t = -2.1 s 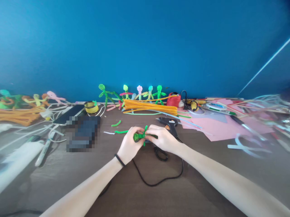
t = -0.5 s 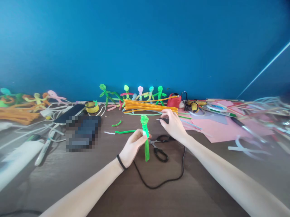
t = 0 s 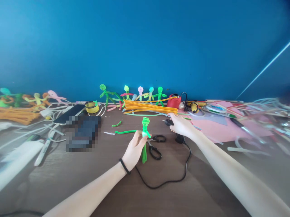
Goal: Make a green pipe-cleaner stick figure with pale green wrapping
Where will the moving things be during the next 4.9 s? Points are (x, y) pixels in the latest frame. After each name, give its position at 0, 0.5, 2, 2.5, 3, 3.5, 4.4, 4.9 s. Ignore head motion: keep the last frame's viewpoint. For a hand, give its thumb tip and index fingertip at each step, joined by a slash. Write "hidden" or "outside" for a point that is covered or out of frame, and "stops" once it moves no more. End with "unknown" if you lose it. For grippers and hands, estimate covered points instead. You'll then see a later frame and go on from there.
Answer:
green pipe-cleaner stick figure: (145, 137) (143, 136) (135, 133) (135, 131) (139, 130) (142, 131) (142, 138) (146, 141)
pale green pipe cleaner: (149, 115) (148, 115) (156, 116) (170, 161) (174, 143) (182, 146) (187, 149) (195, 153)
left hand: (148, 136)/(148, 137) (146, 135)/(142, 137) (139, 132)/(140, 132) (135, 128)/(134, 128) (135, 126)/(133, 126) (139, 128)/(138, 125) (142, 130)/(141, 125) (147, 133)/(146, 128)
right hand: (174, 126)/(168, 116) (152, 119)/(149, 118) (154, 116)/(155, 120) (151, 146)/(151, 148) (153, 133)/(153, 139) (151, 131)/(157, 138) (150, 137)/(153, 144) (148, 139)/(151, 135)

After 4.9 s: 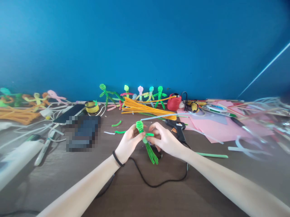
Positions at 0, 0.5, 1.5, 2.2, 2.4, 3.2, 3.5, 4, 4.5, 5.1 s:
green pipe-cleaner stick figure: (145, 140) (146, 142) (143, 151) (143, 151) (144, 151) (142, 147) (143, 148) (141, 150) (146, 144) (148, 145)
pale green pipe cleaner: (195, 153) (192, 153) (186, 135) (184, 134) (183, 134) (181, 141) (181, 139) (180, 140) (182, 138) (183, 136)
left hand: (147, 133)/(146, 128) (147, 134)/(146, 129) (151, 141)/(152, 138) (151, 141)/(149, 140) (152, 142)/(151, 140) (147, 136)/(146, 131) (148, 137)/(147, 134) (147, 139)/(147, 135) (149, 138)/(147, 131) (150, 139)/(148, 132)
right hand: (147, 138)/(151, 134) (148, 139)/(150, 138) (151, 140)/(151, 143) (149, 139)/(151, 141) (150, 139)/(151, 142) (147, 141)/(148, 139) (150, 140)/(150, 145) (150, 141)/(148, 145) (150, 137)/(147, 136) (151, 136)/(150, 136)

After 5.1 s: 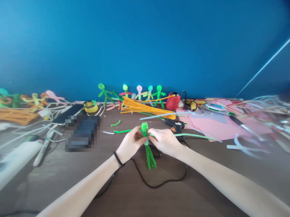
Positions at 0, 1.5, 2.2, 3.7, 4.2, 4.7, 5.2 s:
green pipe-cleaner stick figure: (147, 144) (145, 143) (145, 145) (144, 146) (144, 148) (142, 144) (142, 141)
pale green pipe cleaner: (182, 134) (185, 137) (182, 139) (192, 142) (186, 135) (185, 142) (145, 136)
left hand: (149, 139)/(147, 132) (147, 136)/(145, 131) (146, 136)/(144, 139) (146, 136)/(146, 137) (148, 139)/(147, 139) (144, 135)/(144, 136) (141, 131)/(141, 133)

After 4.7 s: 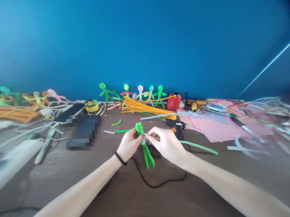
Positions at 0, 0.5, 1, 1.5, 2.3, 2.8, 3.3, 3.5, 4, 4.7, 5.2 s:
green pipe-cleaner stick figure: (143, 143) (143, 140) (145, 150) (145, 147) (142, 140) (143, 146) (145, 148) (145, 146) (146, 146) (142, 143) (143, 150)
pale green pipe cleaner: (186, 142) (146, 136) (191, 137) (190, 133) (186, 147) (150, 135) (183, 133) (186, 140) (187, 142) (147, 136) (151, 137)
left hand: (145, 135)/(145, 136) (142, 131)/(142, 132) (151, 140)/(150, 140) (147, 138)/(145, 139) (142, 131)/(141, 133) (147, 136)/(147, 137) (147, 139)/(146, 141) (146, 137)/(145, 139) (148, 137)/(147, 138) (145, 134)/(145, 135) (150, 141)/(148, 143)

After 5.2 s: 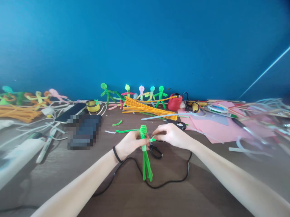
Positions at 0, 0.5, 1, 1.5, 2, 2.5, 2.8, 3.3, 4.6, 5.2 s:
green pipe-cleaner stick figure: (144, 150) (144, 149) (142, 144) (143, 146) (145, 147) (144, 146) (144, 148) (143, 148) (142, 142) (143, 152)
pale green pipe cleaner: (153, 137) (185, 134) (189, 139) (183, 137) (182, 137) (185, 138) (194, 140) (189, 137) (206, 155) (152, 141)
left hand: (152, 141)/(150, 143) (150, 141)/(149, 140) (147, 134)/(145, 136) (149, 137)/(147, 138) (147, 139)/(146, 140) (150, 137)/(147, 137) (149, 139)/(148, 138) (148, 140)/(148, 140) (146, 133)/(144, 133) (152, 143)/(150, 143)
right hand: (154, 138)/(153, 138) (153, 136)/(153, 140) (153, 139)/(153, 145) (151, 143)/(151, 148) (152, 140)/(151, 146) (152, 140)/(154, 147) (154, 137)/(152, 139) (156, 135)/(154, 138) (151, 140)/(154, 143) (155, 141)/(154, 142)

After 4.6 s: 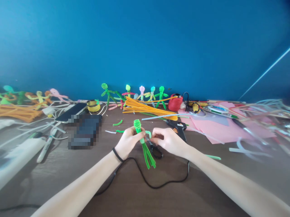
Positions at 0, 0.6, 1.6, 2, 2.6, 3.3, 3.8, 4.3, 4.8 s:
green pipe-cleaner stick figure: (143, 142) (144, 152) (144, 148) (142, 143) (143, 153) (143, 149) (142, 142) (142, 149) (143, 156)
pale green pipe cleaner: (206, 156) (153, 141) (151, 136) (149, 135) (153, 143) (186, 139) (149, 133) (151, 137) (185, 132)
left hand: (147, 133)/(145, 133) (153, 143)/(151, 143) (148, 139)/(147, 139) (147, 133)/(146, 134) (153, 145)/(151, 145) (149, 141)/(148, 141) (146, 131)/(145, 133) (150, 138)/(148, 139) (155, 149)/(152, 150)
right hand: (151, 140)/(155, 143) (156, 141)/(154, 142) (154, 138)/(155, 143) (151, 139)/(154, 143) (155, 143)/(155, 143) (152, 136)/(151, 141) (153, 136)/(147, 129) (150, 140)/(153, 138) (154, 139)/(152, 145)

